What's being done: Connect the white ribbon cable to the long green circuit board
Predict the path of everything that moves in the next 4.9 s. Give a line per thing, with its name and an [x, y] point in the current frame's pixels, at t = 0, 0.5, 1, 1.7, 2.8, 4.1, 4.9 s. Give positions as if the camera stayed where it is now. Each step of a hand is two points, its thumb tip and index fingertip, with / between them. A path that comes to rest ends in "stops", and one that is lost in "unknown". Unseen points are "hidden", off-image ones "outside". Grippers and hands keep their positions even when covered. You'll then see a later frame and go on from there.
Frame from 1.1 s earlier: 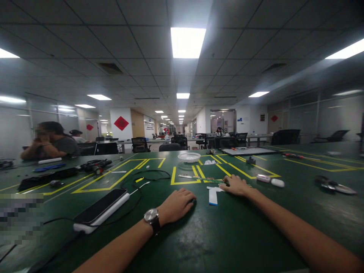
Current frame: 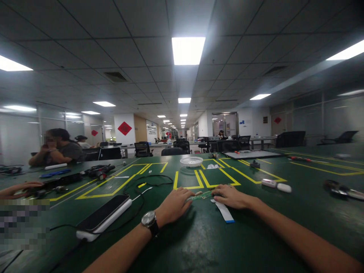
long green circuit board: [199, 196] [195, 218] [194, 224] [188, 229] [186, 230] [188, 214] [212, 181]
white ribbon cable: [224, 211] [224, 211] [225, 211] [230, 219] [228, 222] [232, 211] [227, 197]
left hand: [193, 202]/[196, 197] [196, 208]/[201, 201] [200, 216]/[208, 211] [201, 217]/[206, 209] [200, 217]/[207, 209] [196, 204]/[203, 199] [198, 215]/[204, 206]
right hand: [214, 198]/[211, 196] [225, 206]/[215, 198] [222, 193]/[227, 195] [216, 203]/[216, 204] [213, 203]/[214, 204] [219, 194]/[211, 198] [233, 187]/[236, 185]

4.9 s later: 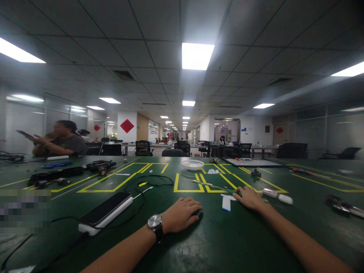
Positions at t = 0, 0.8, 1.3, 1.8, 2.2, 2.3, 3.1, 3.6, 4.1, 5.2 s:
long green circuit board: [215, 187] [213, 188] [213, 188] [213, 188] [213, 188] [213, 188] [189, 214] [207, 233] stops
white ribbon cable: [226, 202] [226, 202] [226, 202] [226, 202] [230, 209] [232, 212] [244, 220] [243, 219] [238, 223] [239, 235]
left hand: [199, 219]/[205, 210] [199, 218]/[205, 211] [199, 218]/[204, 212] [199, 218]/[205, 212] [199, 218]/[205, 213] [199, 218]/[205, 213] [193, 203]/[197, 199] [204, 228]/[211, 218] [205, 230]/[210, 218] [205, 229]/[208, 217]
right hand: [233, 194]/[237, 192] [234, 193]/[237, 193] [233, 196]/[236, 193] [233, 197]/[235, 193] [232, 200]/[235, 193] [232, 197]/[235, 192] [217, 202]/[214, 208] [226, 210]/[223, 206] [223, 215]/[219, 213] [218, 216]/[217, 213]

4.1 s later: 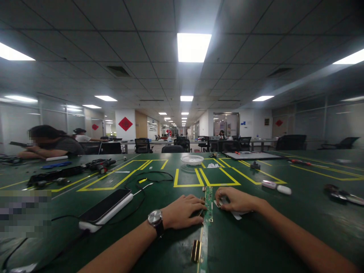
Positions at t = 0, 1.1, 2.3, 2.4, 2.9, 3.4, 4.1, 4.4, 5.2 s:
long green circuit board: [205, 225] [204, 226] [202, 231] [202, 230] [191, 211] [204, 185] [204, 185] [204, 188] [206, 226]
white ribbon cable: [237, 215] [238, 227] [236, 222] [237, 221] [234, 217] [221, 209] [221, 209] [221, 209] [229, 215]
left hand: [205, 223]/[210, 210] [205, 222]/[208, 210] [207, 227]/[209, 210] [207, 228]/[210, 210] [196, 203]/[200, 192] [198, 212]/[203, 201] [198, 209]/[202, 200] [196, 202]/[200, 195] [203, 218]/[209, 208]
right hand: [223, 208]/[219, 206] [218, 209]/[217, 206] [215, 208]/[217, 208] [215, 207]/[216, 207] [219, 196]/[211, 198] [224, 190]/[226, 189] [224, 186]/[224, 189] [220, 190]/[218, 190] [220, 193]/[223, 190]

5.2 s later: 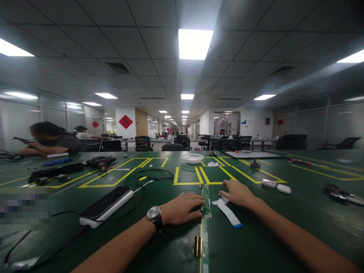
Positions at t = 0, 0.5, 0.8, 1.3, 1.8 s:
white ribbon cable: [228, 212] [233, 221] [232, 220] [231, 216] [231, 215]
right hand: [219, 191]/[222, 189] [215, 204]/[211, 200] [213, 204]/[210, 199] [211, 204]/[207, 198] [211, 203]/[210, 199]

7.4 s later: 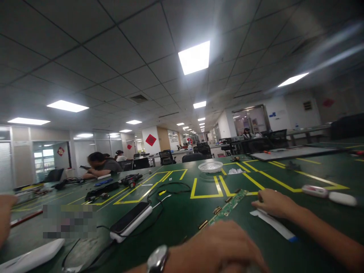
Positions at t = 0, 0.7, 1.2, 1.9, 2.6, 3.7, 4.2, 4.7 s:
long green circuit board: hidden [214, 245] [213, 254] [214, 253] [217, 246] [231, 195] stops
white ribbon cable: [274, 224] [264, 233] [254, 239] [254, 241] [251, 239] [235, 221] stops
right hand: [254, 200]/[259, 201] [239, 216]/[236, 212] [236, 216]/[233, 212] [236, 217]/[232, 211] [233, 214]/[233, 214] [253, 196]/[260, 195] unknown

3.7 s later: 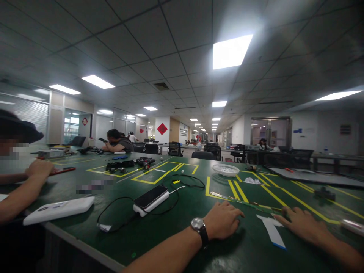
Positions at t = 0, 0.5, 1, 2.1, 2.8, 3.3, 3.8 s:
long green circuit board: [247, 204] [247, 204] [246, 204] [222, 241] [221, 244] stops
white ribbon cable: [273, 231] [273, 231] [273, 231] [290, 253] [285, 257] [281, 255] [281, 255]
left hand: [240, 222]/[244, 218] [239, 226]/[244, 220] [247, 224]/[245, 220] [241, 229]/[247, 225] [241, 228]/[245, 225] [242, 229]/[246, 225] [242, 230]/[247, 227]

